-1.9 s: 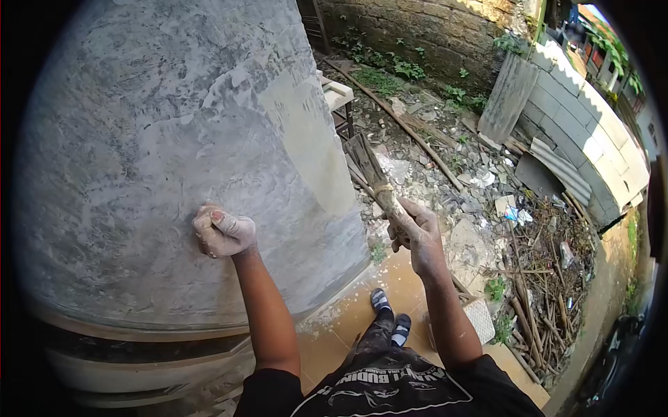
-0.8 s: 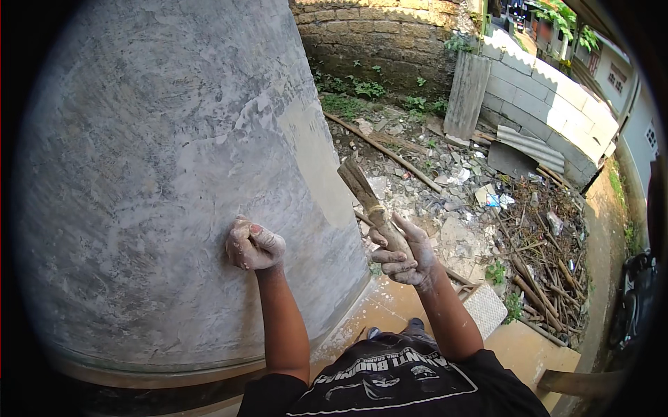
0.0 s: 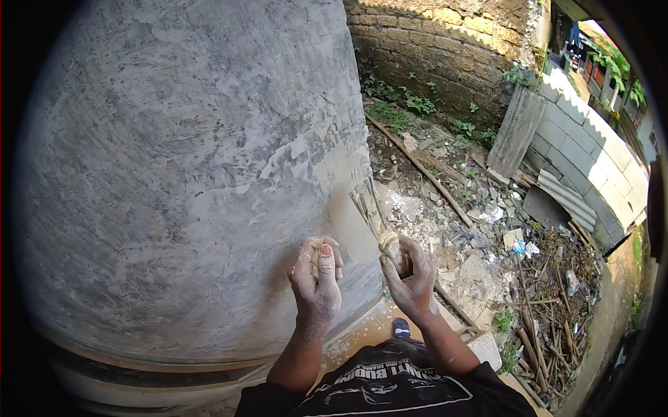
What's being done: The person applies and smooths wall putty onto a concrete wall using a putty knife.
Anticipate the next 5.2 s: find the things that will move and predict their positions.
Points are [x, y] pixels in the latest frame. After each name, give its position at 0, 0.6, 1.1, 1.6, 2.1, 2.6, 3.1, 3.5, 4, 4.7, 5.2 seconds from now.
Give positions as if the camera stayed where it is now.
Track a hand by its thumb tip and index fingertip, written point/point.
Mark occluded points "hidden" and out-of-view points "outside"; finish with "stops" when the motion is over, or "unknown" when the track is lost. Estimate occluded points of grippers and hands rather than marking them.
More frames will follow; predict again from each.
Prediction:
putty knife with wooden handle: [382, 231] [360, 233] [362, 230] [364, 232] [364, 231] [359, 218] [357, 218] [352, 226] [349, 236] [340, 230] [348, 232]
left hand: [326, 245]/[335, 250] [334, 223]/[371, 202] [327, 233]/[370, 217] [332, 229]/[374, 213] [333, 225]/[373, 213] [330, 213]/[371, 199] [324, 210]/[367, 197] [321, 222]/[363, 209] [318, 230]/[357, 217] [308, 224]/[347, 210] [317, 228]/[355, 213]
right hand: [384, 260]/[394, 240] [371, 262]/[376, 225] [376, 267]/[384, 234] [375, 266]/[383, 240] [378, 269]/[386, 236] [378, 260]/[387, 226] [375, 257]/[382, 224] [371, 268]/[377, 236] [363, 268]/[371, 241] [355, 269]/[363, 235] [366, 267]/[371, 235]

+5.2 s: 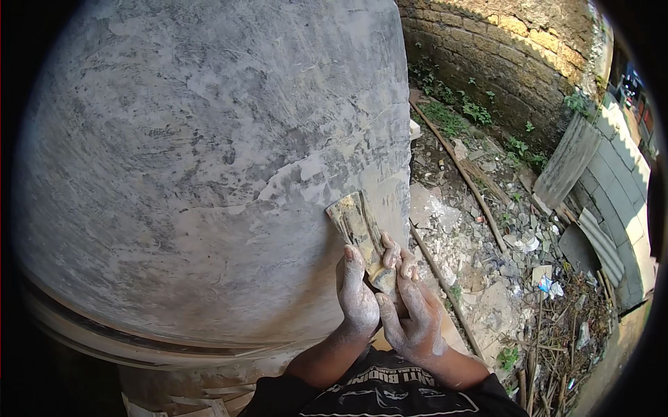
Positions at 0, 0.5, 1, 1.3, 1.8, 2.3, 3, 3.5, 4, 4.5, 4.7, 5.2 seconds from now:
putty knife with wooden handle: [373, 259] [377, 248] [395, 254] [399, 252] [405, 250] [408, 242] [407, 237] [399, 250] [389, 239] [392, 250] [390, 237] [385, 244]
left hand: [338, 248]/[385, 238] [336, 241]/[391, 227] [366, 241]/[410, 235] [372, 237]/[413, 229] [377, 235]/[418, 231] [378, 230]/[419, 225] [374, 225]/[420, 216] [373, 236]/[413, 231] [360, 224]/[403, 219] [363, 231]/[409, 227] [360, 218]/[407, 214] [354, 226]/[402, 223]
right hand: [383, 299]/[397, 266] [395, 291]/[404, 262] [400, 294]/[418, 262] [402, 291]/[419, 260] [412, 286]/[424, 258] [417, 282]/[431, 252] [415, 278]/[431, 246] [408, 283]/[422, 256] [394, 283]/[411, 253] [396, 286]/[417, 254] [394, 285]/[415, 251] [391, 285]/[409, 255]

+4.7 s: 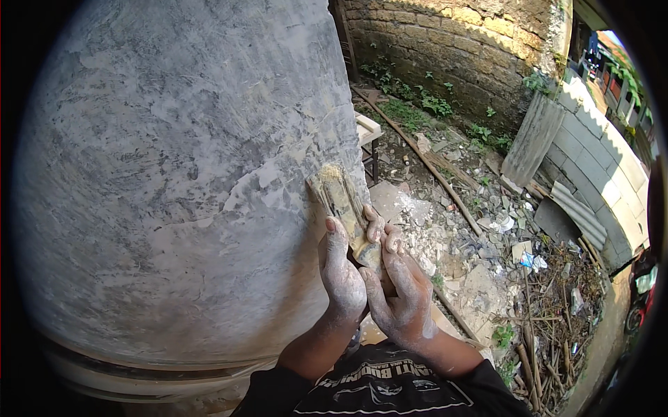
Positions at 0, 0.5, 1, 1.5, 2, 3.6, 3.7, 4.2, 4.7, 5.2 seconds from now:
putty knife with wooden handle: [355, 235] [352, 242] [353, 226] [361, 238] [348, 236] [343, 233] [342, 239] [413, 229] [391, 261] [397, 266]
left hand: [324, 221]/[369, 210] [318, 229]/[365, 220] [316, 210]/[365, 204] [326, 222]/[368, 216] [310, 229]/[358, 217] [302, 218]/[351, 209] [304, 221]/[352, 212] [318, 270]/[325, 234] [290, 314]/[296, 294] [358, 316]/[365, 317]
right hand: [366, 280]/[382, 244] [365, 280]/[377, 249] [362, 269]/[377, 234] [369, 277]/[382, 245] [362, 277]/[375, 240] [352, 275]/[370, 238] [353, 278]/[370, 241] [404, 261]/[414, 235] [390, 277]/[403, 250] [392, 288]/[405, 266]

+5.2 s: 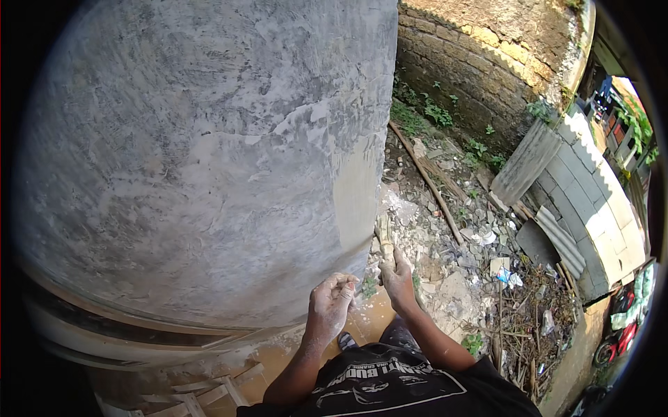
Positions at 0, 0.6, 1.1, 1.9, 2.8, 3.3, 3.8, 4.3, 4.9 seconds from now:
putty knife with wooden handle: [386, 246] [378, 249] [335, 244] [331, 228] [331, 224] [335, 223] [331, 214] [347, 218] [345, 223]
left hand: [350, 282]/[355, 285] [380, 276]/[373, 267] [366, 267]/[337, 269] [361, 253]/[332, 256] [363, 247]/[335, 250] [366, 245]/[335, 250] [365, 243]/[334, 246] [380, 245]/[348, 250] [382, 249]/[347, 254]
right hand: [380, 267]/[393, 248] [384, 273]/[380, 254] [356, 258]/[351, 255] [352, 242]/[326, 243] [349, 234]/[328, 238] [353, 232]/[331, 238] [353, 228]/[332, 234] [364, 229]/[341, 238] [362, 230]/[339, 244]

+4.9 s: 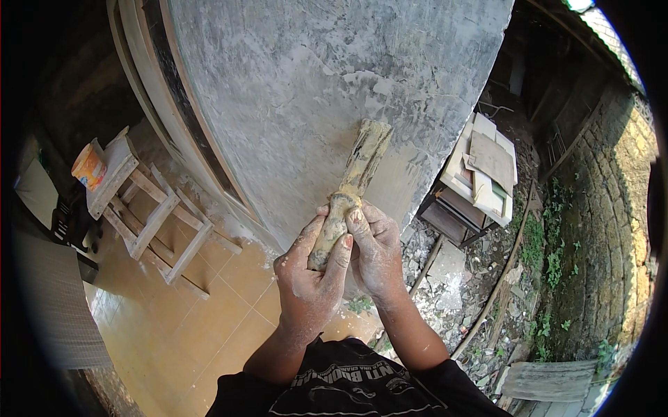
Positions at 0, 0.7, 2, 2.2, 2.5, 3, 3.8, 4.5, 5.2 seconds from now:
putty knife with wooden handle: [349, 193] [348, 191] [346, 229] [353, 232] [358, 227] [364, 229] [366, 228] [374, 209] [354, 233]
left hand: [346, 240]/[325, 212] [351, 243]/[330, 216] [338, 263]/[335, 247] [343, 262]/[341, 246] [349, 260]/[345, 242] [353, 259]/[348, 242] [354, 259]/[350, 241] [360, 248]/[355, 229] [344, 263]/[340, 247]
right hand: [351, 210]/[331, 203] [353, 209]/[333, 203] [345, 248]/[335, 238] [349, 249]/[341, 240] [355, 247]/[348, 238] [360, 247]/[353, 238] [361, 246]/[355, 236] [366, 232]/[360, 220] [348, 249]/[346, 238]

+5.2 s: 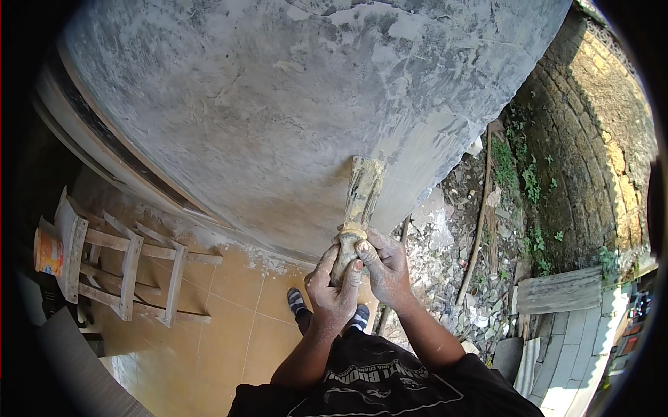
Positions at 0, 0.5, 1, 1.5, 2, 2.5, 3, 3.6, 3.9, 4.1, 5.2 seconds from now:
putty knife with wooden handle: [355, 223] [355, 216] [353, 219] [355, 198] [359, 224] [364, 204] [364, 180] [377, 123] [394, 154] [398, 163] [365, 224]
left hand: [356, 260]/[342, 243] [354, 257]/[341, 239] [356, 252]/[345, 233] [358, 244]/[345, 223] [362, 258]/[353, 242] [366, 244]/[357, 229] [367, 225]/[358, 212] [382, 188]/[376, 177] [397, 207]/[389, 192] [400, 216]/[392, 201] [369, 253]/[363, 241]
right hand: [356, 245]/[347, 232] [355, 242]/[345, 232] [356, 239]/[346, 227] [358, 227]/[347, 214] [363, 241]/[354, 230] [368, 227]/[358, 212] [370, 210]/[357, 195] [385, 163]/[365, 149] [405, 184]/[388, 167] [406, 194]/[389, 177] [371, 239]/[361, 232]

